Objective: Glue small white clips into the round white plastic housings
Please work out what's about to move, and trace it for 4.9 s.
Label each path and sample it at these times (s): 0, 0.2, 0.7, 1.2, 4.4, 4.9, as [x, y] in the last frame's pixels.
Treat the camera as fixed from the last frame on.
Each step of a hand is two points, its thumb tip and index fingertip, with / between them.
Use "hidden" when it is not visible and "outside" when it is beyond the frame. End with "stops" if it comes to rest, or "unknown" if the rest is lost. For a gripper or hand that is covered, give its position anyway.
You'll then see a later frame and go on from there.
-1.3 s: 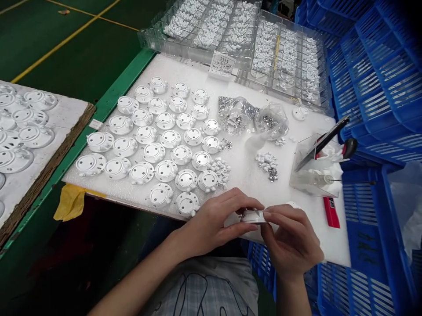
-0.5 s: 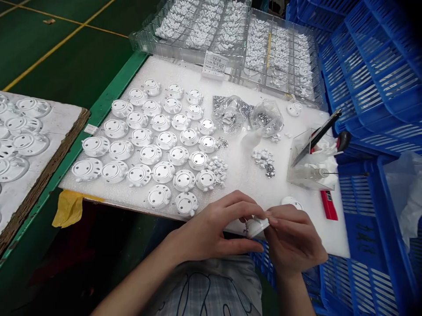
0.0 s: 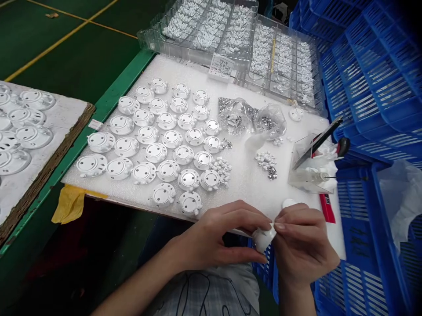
round white plastic housing: [264, 238] [257, 237] [241, 204] [249, 201] hidden hidden
translucent glue squeeze bottle: [253, 147] [253, 147] [253, 147] [315, 152] hidden hidden
left hand: [268, 274]/[279, 237] [261, 266]/[258, 222] [238, 198]/[234, 193] [246, 194]/[241, 193] unknown
right hand: [264, 223]/[272, 231] [282, 221]/[270, 207] [254, 143]/[265, 149] [320, 159]/[300, 160] unknown

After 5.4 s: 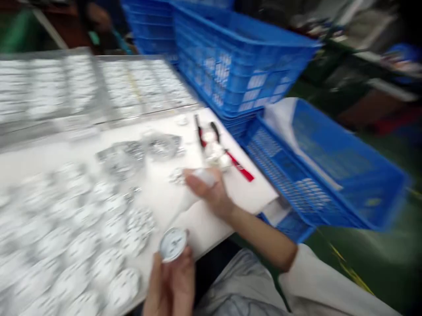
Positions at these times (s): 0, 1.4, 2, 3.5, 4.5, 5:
round white plastic housing: [173, 244] [168, 250] [168, 250] [164, 255] [171, 254] [172, 248]
translucent glue squeeze bottle: [196, 188] [195, 203] [196, 201] [168, 179] [151, 195] [151, 195]
left hand: [172, 248]/[175, 232] [149, 258]/[169, 240] [149, 256]/[167, 240] [140, 264]/[168, 242] [154, 259]/[171, 240] [157, 253]/[171, 237]
right hand: [177, 174]/[193, 193] [171, 206]/[204, 209] [172, 204]/[206, 208] [162, 190]/[168, 186] [216, 190]/[216, 186] [220, 155]/[225, 163]

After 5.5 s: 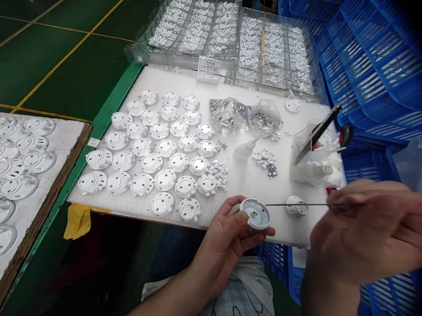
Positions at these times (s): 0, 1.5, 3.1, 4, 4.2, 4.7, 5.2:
round white plastic housing: [255, 213] [256, 213] [258, 212] [259, 209] stops
round white plastic housing: [190, 209] [190, 209] [190, 209] [156, 296] [165, 251] [178, 217] [177, 215]
left hand: [252, 207]/[245, 202] [256, 208]/[247, 201] [149, 228]/[154, 219] [167, 304]/[173, 275] [177, 253]/[173, 232] [183, 219]/[182, 214] [179, 217]/[181, 211]

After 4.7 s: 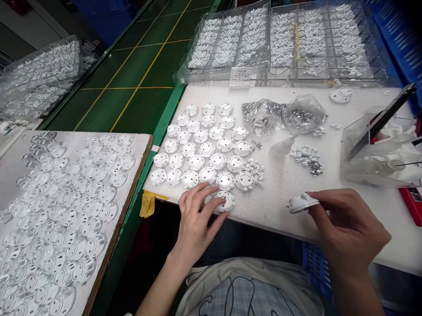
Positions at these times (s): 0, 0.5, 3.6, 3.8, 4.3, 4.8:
round white plastic housing: [303, 204] [303, 203] hidden hidden hidden [315, 202]

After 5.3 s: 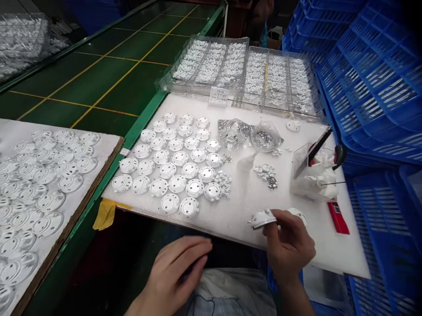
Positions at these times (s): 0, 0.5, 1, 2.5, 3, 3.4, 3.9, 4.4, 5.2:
round white plastic housing: [263, 219] [263, 225] [249, 220] [247, 219] stops
left hand: [201, 255]/[213, 248] [261, 231]/[261, 223] [249, 226]/[250, 216] [239, 216]/[246, 211] [242, 216]/[245, 210] [246, 218]/[241, 211] [246, 219]/[241, 213] [247, 220]/[241, 212] [249, 223]/[244, 213]
right hand: [265, 217]/[265, 215] [261, 219]/[263, 216] [251, 215]/[246, 210] [251, 213]/[249, 213] [256, 214]/[256, 216] stops

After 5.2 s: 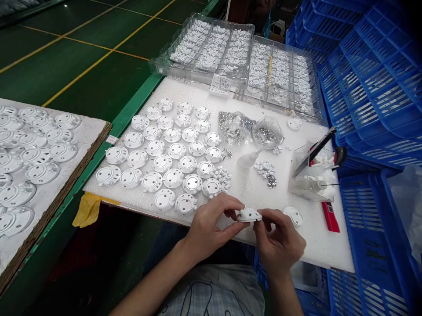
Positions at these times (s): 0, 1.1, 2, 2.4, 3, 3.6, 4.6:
round white plastic housing: [249, 215] [247, 215] [248, 216] [242, 217] [238, 221] [239, 221] [240, 216]
small white clip: hidden hidden hidden hidden [257, 167] [258, 169] [248, 213]
left hand: [251, 223]/[246, 212] [249, 222]/[248, 211] [251, 224]/[248, 212] [247, 219]/[244, 217] [245, 221]/[241, 220] [245, 221]/[242, 219] [242, 215]/[247, 216]
right hand: [256, 215]/[256, 215] [254, 216]/[253, 216] [254, 215]/[255, 214] [253, 223]/[251, 217] [256, 170]/[254, 165] [261, 172]/[258, 170] [250, 216]/[247, 217]

